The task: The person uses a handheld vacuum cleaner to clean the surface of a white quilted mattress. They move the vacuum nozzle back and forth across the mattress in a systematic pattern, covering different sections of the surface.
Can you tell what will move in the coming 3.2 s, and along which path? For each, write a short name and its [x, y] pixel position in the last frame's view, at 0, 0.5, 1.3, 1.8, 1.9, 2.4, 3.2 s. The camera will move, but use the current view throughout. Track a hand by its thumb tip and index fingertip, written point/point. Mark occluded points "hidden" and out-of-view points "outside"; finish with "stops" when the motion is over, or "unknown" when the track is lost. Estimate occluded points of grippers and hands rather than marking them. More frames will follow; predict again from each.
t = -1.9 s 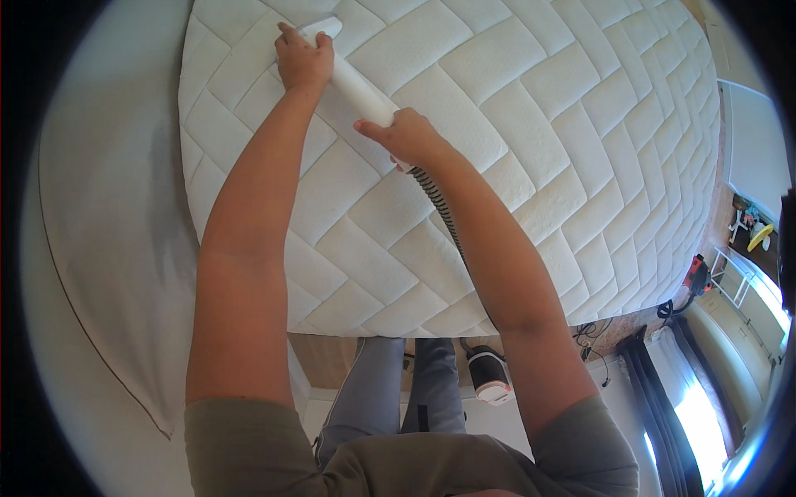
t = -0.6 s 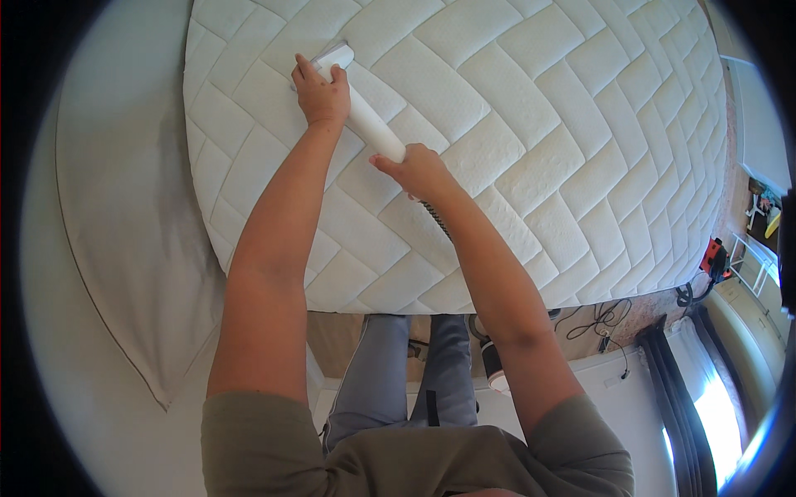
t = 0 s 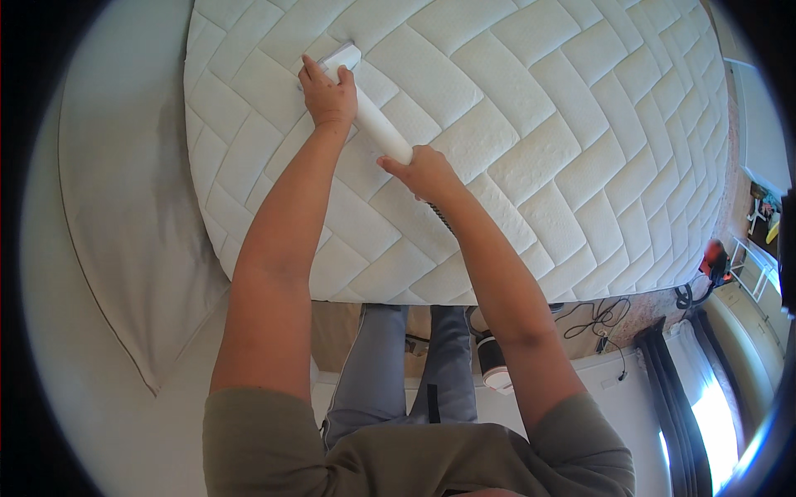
white vacuum nozzle wand with hose: [371, 118] [384, 133] [402, 155] [414, 170] [417, 173] [430, 195] [461, 231]
left hand: [344, 68]/[301, 57] [357, 83]/[314, 70] [374, 102]/[329, 87] [388, 118]/[343, 100] [390, 122]/[345, 104] [407, 142]/[363, 122] [439, 181]/[403, 156]
right hand: [379, 164]/[406, 176] [395, 182]/[417, 190] [412, 203]/[435, 208] [424, 220]/[444, 223] [427, 225]/[447, 226] [440, 246]/[459, 243] [467, 278]/[483, 274]

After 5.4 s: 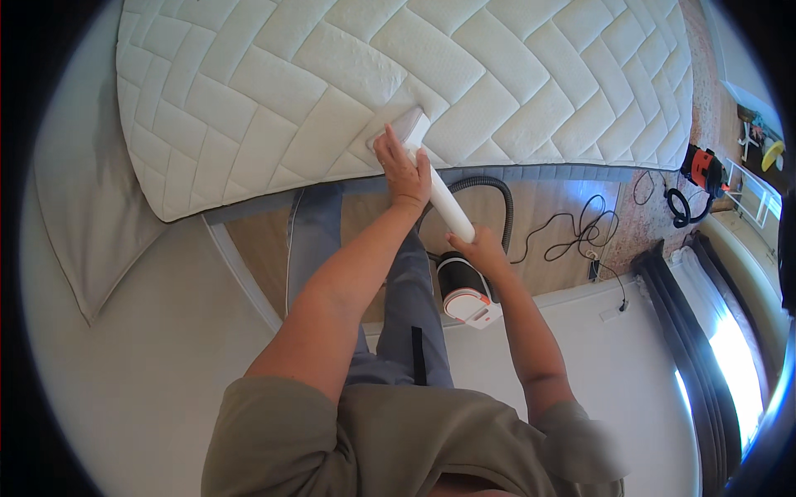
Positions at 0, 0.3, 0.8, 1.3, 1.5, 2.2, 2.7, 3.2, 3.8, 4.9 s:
white vacuum nozzle wand with hose: [437, 193] [456, 210] [465, 225] [302, 115] [209, 58] [223, 56] [244, 75] [256, 83] [284, 100] [351, 146]
left hand: [422, 153]/[383, 125] [446, 176]/[410, 147] [459, 191]/[425, 160] [287, 77]/[230, 69] [189, 31]/[154, 40] [201, 31]/[178, 33] [220, 40]/[195, 41] [231, 47]/[204, 46] [256, 59]/[226, 57] [319, 98]/[283, 86]
right hand: [448, 237]/[464, 239] [462, 254]/[477, 256] [469, 267]/[482, 272] [322, 164]/[357, 167] [216, 92]/[256, 88] [220, 84]/[254, 83] [250, 103]/[285, 103] [263, 115]/[300, 115] [294, 138]/[329, 138] [366, 189]/[396, 189]

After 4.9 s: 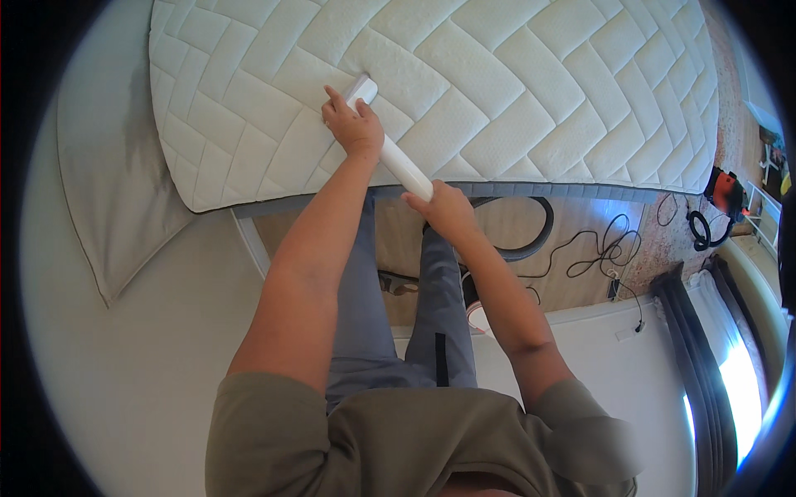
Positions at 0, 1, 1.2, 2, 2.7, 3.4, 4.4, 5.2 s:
white vacuum nozzle wand with hose: [391, 153] [453, 208] [460, 215] [480, 236] [198, 54] [212, 56] [230, 67] [251, 80]
left hand: [360, 103]/[324, 88] [425, 154]/[390, 134] [434, 161]/[400, 141] [461, 187]/[426, 159] [182, 28]/[157, 43] [193, 31]/[168, 42] [206, 42]/[181, 51] [224, 51]/[195, 58]
right hand: [404, 198]/[431, 198] [462, 247]/[482, 246] [469, 254]/[488, 252] [485, 283]/[506, 281] [200, 80]/[233, 74] [206, 77]/[237, 79] [231, 92]/[265, 93] [254, 108]/[290, 109]

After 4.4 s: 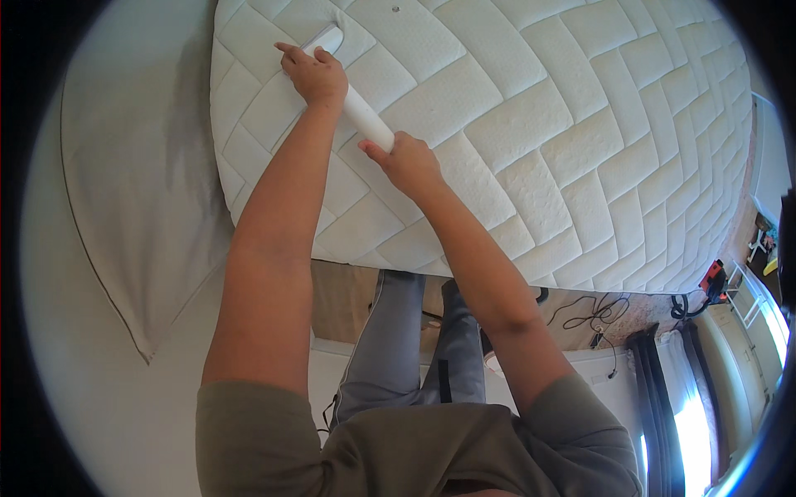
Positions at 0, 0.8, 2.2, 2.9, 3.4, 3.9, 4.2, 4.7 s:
white vacuum nozzle wand with hose: [353, 106] [384, 138] [438, 210] [465, 243] [477, 262] [493, 284] [503, 294] [517, 311]
left hand: [317, 50]/[274, 45] [348, 78]/[301, 69] [406, 149]/[362, 137] [437, 185]/[398, 173] [452, 208]/[417, 196] [474, 237]/[444, 227] [486, 251]/[459, 241] [506, 275]/[482, 264]
right hand: [359, 148]/[391, 156] [389, 183]/[418, 187] [446, 252]/[463, 250] [468, 280]/[483, 275] [480, 296]/[494, 291] [494, 313]/[507, 307] [502, 322]/[514, 317] [515, 338]/[524, 332]

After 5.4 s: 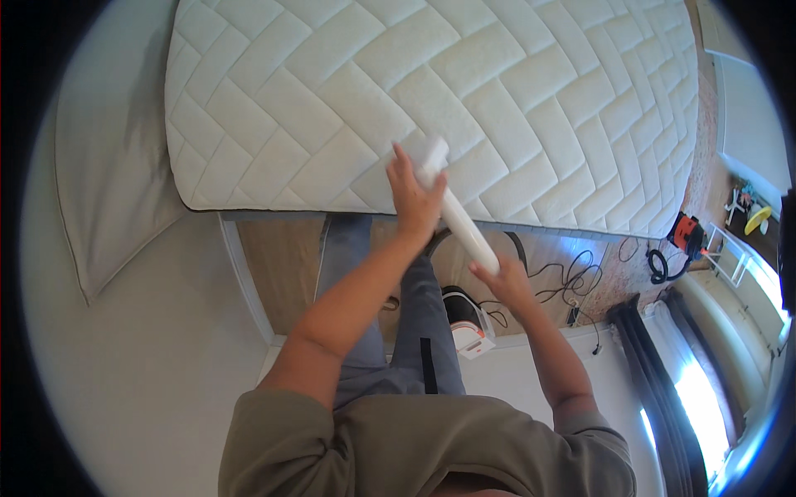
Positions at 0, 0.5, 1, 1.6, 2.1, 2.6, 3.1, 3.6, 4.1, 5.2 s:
white vacuum nozzle wand with hose: [455, 215] [312, 27] [356, 76] [396, 129] [426, 168] [450, 201] [473, 235] [499, 266] [468, 272] [492, 242]
left hand: [439, 175]/[389, 142] outside [337, 32]/[295, 22] [373, 84]/[334, 67] [402, 119]/[365, 100] [428, 155]/[393, 135] [454, 189]/[424, 169] [485, 226]/[457, 207] [268, 148]/[235, 159] [266, 204]/[245, 201]
right hand: [468, 266]/[483, 263] [319, 52]/[353, 71] [364, 112]/[392, 124] [409, 175]/[431, 182] [439, 213]/[456, 215] [464, 246]/[478, 246] [484, 275]/[494, 273] [508, 305]/[521, 303] [501, 328]/[514, 316] [504, 303]/[513, 299]

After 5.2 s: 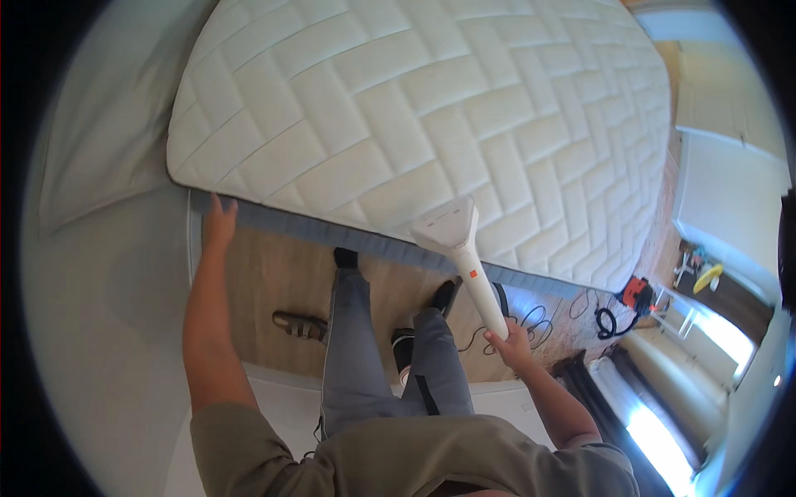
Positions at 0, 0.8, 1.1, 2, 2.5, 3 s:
white vacuum nozzle wand with hose: [473, 273] [656, 366] [618, 354] [603, 235] [558, 122] [496, 47]
left hand: [237, 203]/[213, 195] [400, 266]/[374, 237] [466, 258]/[449, 222] [613, 205]/[618, 170] [549, 75]/[542, 42] [488, 8]/outside
right hand: [484, 332]/[489, 330] [625, 383]/[621, 382] [590, 381]/[591, 379] [587, 278]/[583, 272] [559, 159]/[551, 164] [511, 72]/[510, 90]

